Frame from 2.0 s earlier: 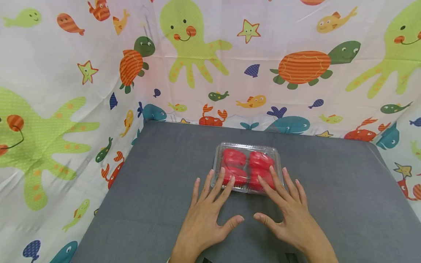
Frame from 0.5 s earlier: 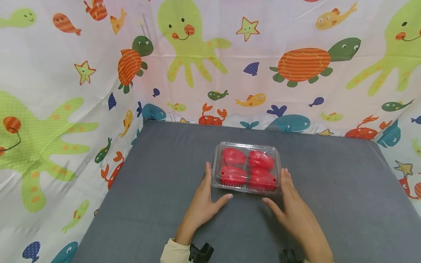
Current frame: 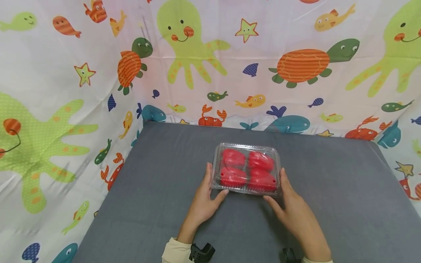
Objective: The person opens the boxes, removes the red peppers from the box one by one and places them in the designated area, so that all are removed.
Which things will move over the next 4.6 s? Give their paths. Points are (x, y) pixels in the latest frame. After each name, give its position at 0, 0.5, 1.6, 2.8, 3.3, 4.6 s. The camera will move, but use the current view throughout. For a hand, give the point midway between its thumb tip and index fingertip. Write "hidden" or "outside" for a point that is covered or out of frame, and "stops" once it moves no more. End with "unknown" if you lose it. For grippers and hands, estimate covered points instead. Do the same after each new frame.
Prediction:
right hand: (274, 183) (274, 182) (274, 183) (274, 183) (276, 182) (282, 170)

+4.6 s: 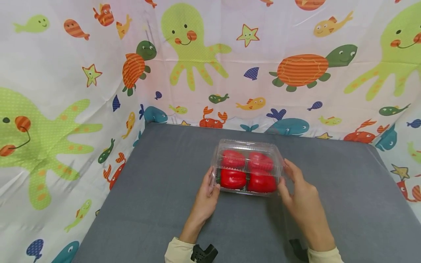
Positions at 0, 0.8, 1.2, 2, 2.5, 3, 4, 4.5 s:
clear plastic clamshell box: (247, 168) (248, 167) (248, 167) (249, 164) (249, 163) (249, 161) stops
right hand: (282, 170) (284, 161) (286, 158) (287, 151) (286, 148) (283, 147) (280, 145) (279, 145)

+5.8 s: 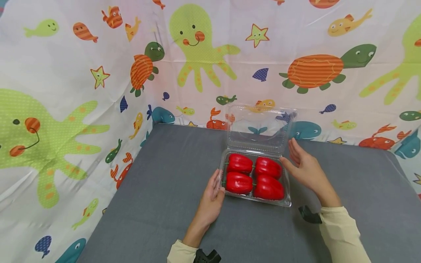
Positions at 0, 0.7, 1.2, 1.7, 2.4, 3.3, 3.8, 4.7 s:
right hand: (286, 148) (284, 148) (283, 148) (282, 150) (282, 154) (274, 173) (266, 188) (264, 193)

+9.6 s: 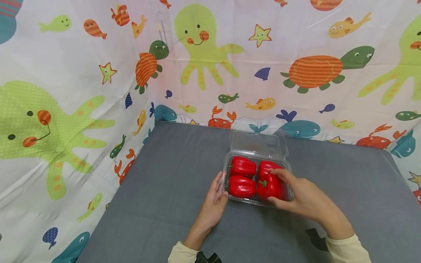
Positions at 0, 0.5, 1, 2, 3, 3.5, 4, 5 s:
red bell pepper: (272, 188) (277, 184) (283, 179) (297, 174) (309, 171) (313, 169) (312, 170) (309, 168)
right hand: (272, 187) (277, 184) (282, 179) (293, 172) (303, 168) (307, 168) (306, 168) (302, 166)

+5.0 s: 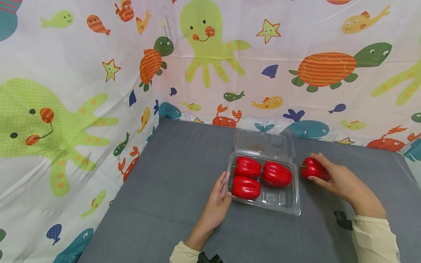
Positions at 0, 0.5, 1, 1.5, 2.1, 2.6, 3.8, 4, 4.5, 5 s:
right hand: (309, 168) (309, 166) (309, 164) (285, 166) (246, 184) stops

